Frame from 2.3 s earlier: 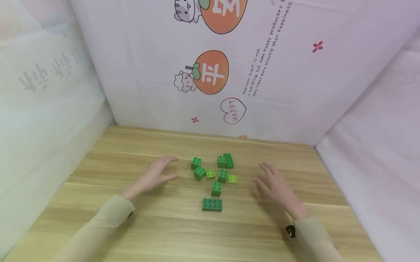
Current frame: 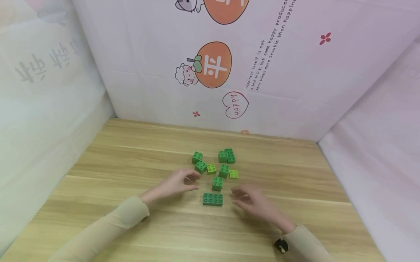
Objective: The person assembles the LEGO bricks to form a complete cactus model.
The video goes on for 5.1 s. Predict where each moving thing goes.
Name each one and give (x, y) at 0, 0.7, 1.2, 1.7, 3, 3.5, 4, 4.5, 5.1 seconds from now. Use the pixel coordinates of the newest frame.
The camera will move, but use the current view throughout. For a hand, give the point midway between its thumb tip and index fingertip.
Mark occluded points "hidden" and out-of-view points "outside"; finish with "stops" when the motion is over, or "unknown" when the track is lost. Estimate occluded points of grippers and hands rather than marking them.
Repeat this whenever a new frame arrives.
long dark green 2x4 brick: (213, 199) (213, 199) (213, 199) (216, 200) (226, 203) stops
left hand: (204, 183) (206, 184) (206, 185) (207, 186) (215, 186) stops
right hand: (236, 197) (227, 200) (225, 200) (227, 202) (235, 205) stops

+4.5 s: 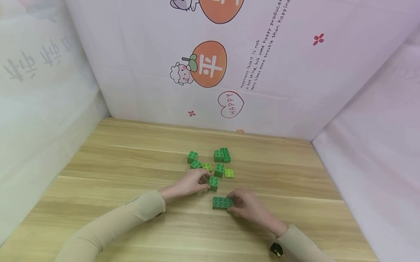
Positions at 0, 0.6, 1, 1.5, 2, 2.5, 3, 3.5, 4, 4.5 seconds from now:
long dark green 2x4 brick: (222, 203) (222, 203) (224, 200) (224, 193) (220, 187) (215, 185) (212, 185) stops
green 2x2 brick: (213, 183) (210, 185) (207, 187) (205, 189) (205, 189) (205, 190) (206, 192) stops
left hand: (215, 182) (213, 183) (210, 186) (208, 187) (207, 188) stops
right hand: (231, 205) (232, 204) (233, 202) (233, 194) (229, 188) (225, 187) (222, 186) (220, 187) stops

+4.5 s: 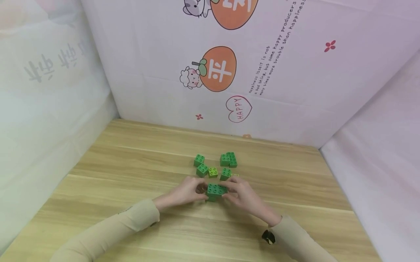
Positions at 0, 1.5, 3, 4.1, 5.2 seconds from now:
right hand: (224, 190) (224, 191) (223, 190) (227, 191) (231, 171)

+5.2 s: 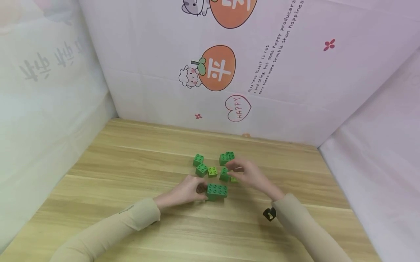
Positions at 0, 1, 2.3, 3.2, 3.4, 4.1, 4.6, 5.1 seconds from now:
lime green 2x2 brick: (212, 171) (212, 171) (212, 172) (213, 166) (214, 165) (216, 169) (216, 176) (216, 183)
right hand: (231, 171) (218, 165) (214, 172) (216, 168) (217, 166) (219, 170) (219, 178) (219, 184)

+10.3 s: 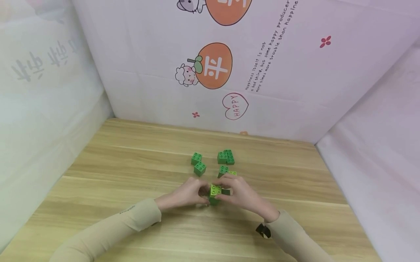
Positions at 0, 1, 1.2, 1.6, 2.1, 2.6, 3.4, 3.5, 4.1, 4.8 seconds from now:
left hand: (214, 199) (214, 199) (214, 199) (214, 199) (215, 199) (210, 189) (226, 154) (230, 152) (235, 144) (235, 148)
right hand: (218, 191) (222, 191) (225, 194) (226, 195) (227, 196) (228, 196) (229, 197) stops

